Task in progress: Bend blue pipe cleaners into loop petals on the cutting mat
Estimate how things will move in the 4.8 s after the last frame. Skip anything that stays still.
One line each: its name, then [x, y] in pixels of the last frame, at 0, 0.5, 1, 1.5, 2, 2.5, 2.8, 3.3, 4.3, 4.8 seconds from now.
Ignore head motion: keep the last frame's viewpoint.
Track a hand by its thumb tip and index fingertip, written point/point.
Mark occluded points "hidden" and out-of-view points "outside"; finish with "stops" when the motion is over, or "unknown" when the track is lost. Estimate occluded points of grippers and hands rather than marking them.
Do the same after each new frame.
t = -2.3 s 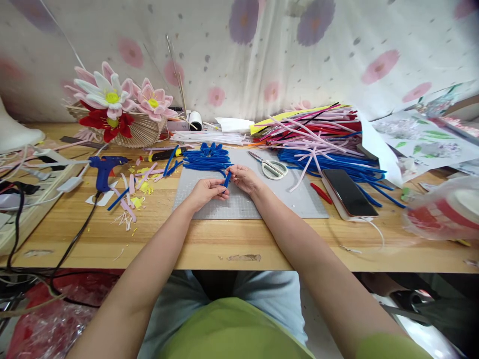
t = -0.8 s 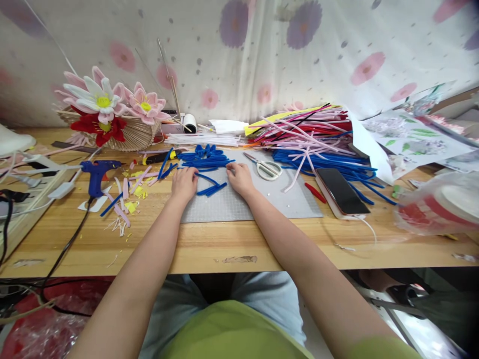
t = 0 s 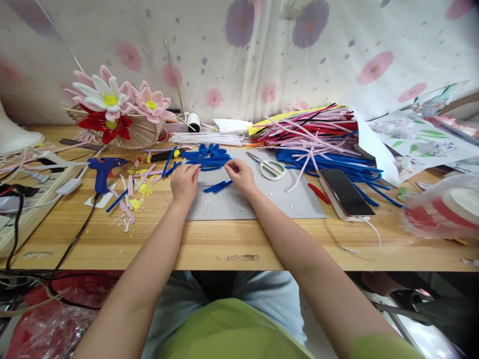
blue pipe cleaner: [212, 167] [211, 168] [213, 171] [218, 174] [224, 176] [224, 177] [225, 174] [218, 180] [219, 181] hidden
blue pipe cleaner: hidden hidden hidden hidden hidden hidden hidden hidden [223, 168] [212, 164]
left hand: [200, 170]/[203, 167] [215, 177]/[216, 179] [218, 182]/[221, 181] [223, 185]/[221, 188] [223, 186]/[224, 187] [223, 186]/[223, 184] [223, 183]/[222, 181] [212, 181]/[213, 176] [214, 168]/[215, 166] [209, 171]/[213, 173]
right hand: [224, 167]/[223, 169] [216, 174]/[220, 175] [216, 173]/[221, 175] [222, 172]/[218, 169] [224, 167]/[223, 170] [225, 166]/[230, 169] [226, 164]/[231, 166] [224, 174]/[228, 177] [227, 166]/[224, 165] [218, 169]/[211, 169]

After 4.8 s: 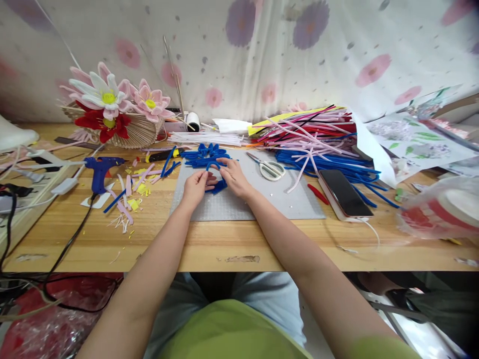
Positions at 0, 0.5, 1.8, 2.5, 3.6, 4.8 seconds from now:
blue pipe cleaner: [213, 165] [213, 169] [221, 175] [223, 178] [216, 173] [215, 178]
left hand: [209, 171]/[213, 174] [218, 178]/[220, 177] [221, 187]/[224, 180] [224, 189]/[226, 179] [209, 177]/[208, 166] [214, 164]/[217, 163]
right hand: [219, 169]/[211, 170] [217, 173]/[221, 175] [226, 169]/[218, 168] [225, 171]/[221, 172] [230, 162]/[230, 163] [235, 160]/[234, 161]

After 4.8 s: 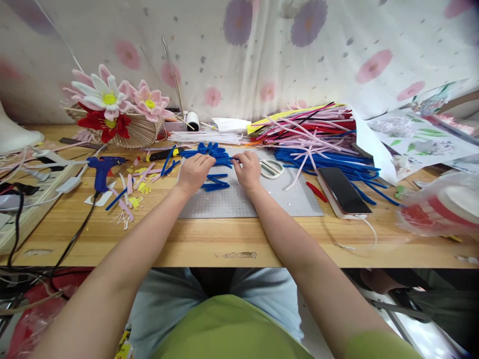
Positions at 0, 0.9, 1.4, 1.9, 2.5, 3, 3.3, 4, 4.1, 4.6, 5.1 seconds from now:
blue pipe cleaner: [223, 160] [216, 168] [216, 168] [221, 171] [223, 175] [224, 177] [224, 174] [220, 173] [218, 173] [214, 176] [214, 176]
left hand: [212, 163]/[215, 161] [219, 178]/[220, 176] [221, 179]/[221, 176] [223, 183]/[223, 182] [226, 186]/[226, 184] [228, 186]/[225, 185] [223, 180]/[220, 179] [216, 179]/[215, 177] [212, 180]/[212, 177] [203, 171]/[203, 167] [200, 164]/[203, 164]
right hand: [233, 159]/[232, 159] [217, 168]/[222, 170] [216, 169]/[222, 172] [224, 165]/[217, 166] [221, 167]/[222, 170] [223, 168]/[226, 168] [226, 165]/[229, 166] [224, 163]/[226, 167] [225, 162]/[225, 166] [237, 160]/[237, 161] [233, 164]/[231, 158]

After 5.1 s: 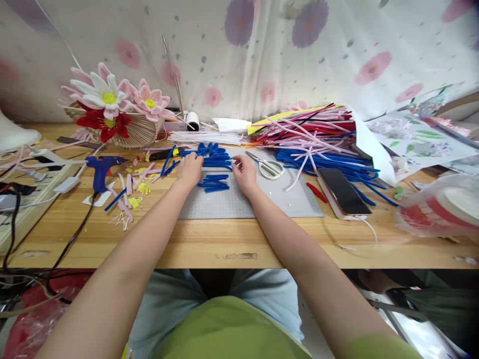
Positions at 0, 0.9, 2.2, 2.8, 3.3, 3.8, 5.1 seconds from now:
blue pipe cleaner: hidden [216, 166] [222, 174] [224, 176] [226, 179] [224, 176] [211, 174]
left hand: [201, 164]/[203, 165] [215, 175]/[215, 174] [225, 185]/[224, 176] [230, 188]/[223, 176] [231, 188]/[225, 176] [227, 185]/[223, 173] [201, 173]/[202, 163]
right hand: [233, 164]/[232, 158] [219, 170]/[223, 170] [224, 166]/[218, 165] [223, 169]/[222, 175] [222, 170]/[228, 172] [222, 164]/[225, 170] [236, 161]/[235, 163]

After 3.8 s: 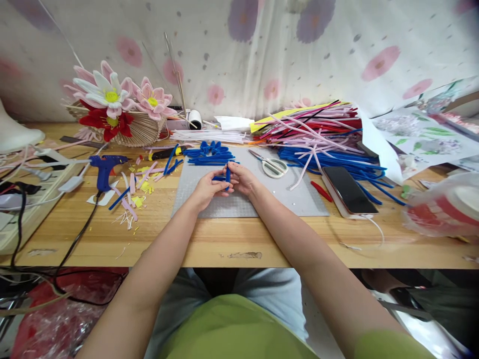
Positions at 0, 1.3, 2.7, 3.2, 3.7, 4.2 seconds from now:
blue pipe cleaner: [228, 175] [214, 173] hidden hidden hidden hidden
blue pipe cleaner: hidden hidden [205, 168] [205, 167] [218, 176] [216, 176]
left hand: [231, 184]/[227, 172] [205, 172]/[205, 162] [216, 174]/[214, 174] [217, 173]/[213, 171] [227, 188]/[226, 184] [229, 189]/[224, 187]
right hand: [226, 163]/[229, 169] [240, 160]/[239, 162] [217, 178]/[216, 179] [214, 177]/[214, 177] [218, 172]/[221, 176] [214, 177]/[217, 180]

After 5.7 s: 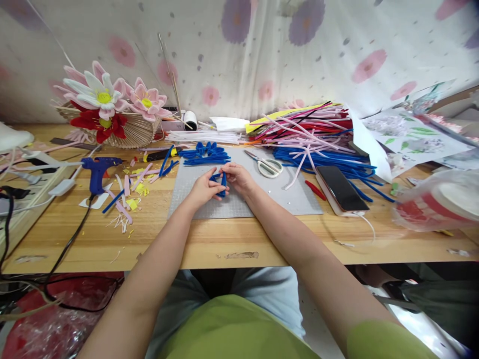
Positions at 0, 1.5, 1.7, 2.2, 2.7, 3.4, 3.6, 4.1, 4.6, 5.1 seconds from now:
blue pipe cleaner: hidden hidden hidden [223, 157] [214, 162] [214, 169] [214, 169] [221, 171] stops
left hand: [228, 188]/[216, 168] [209, 158]/[213, 159] [208, 156]/[212, 157] [213, 161]/[217, 156] [215, 173]/[219, 172] [221, 179]/[223, 180] [221, 181]/[222, 183] [224, 182]/[228, 182] stops
right hand: [221, 168]/[223, 171] [236, 162]/[236, 155] [227, 165]/[227, 159] [228, 159]/[230, 164] [222, 163]/[220, 166] [216, 168]/[220, 172] [217, 168]/[219, 171] [221, 161]/[218, 167] [219, 160]/[223, 166] [222, 158]/[225, 165]

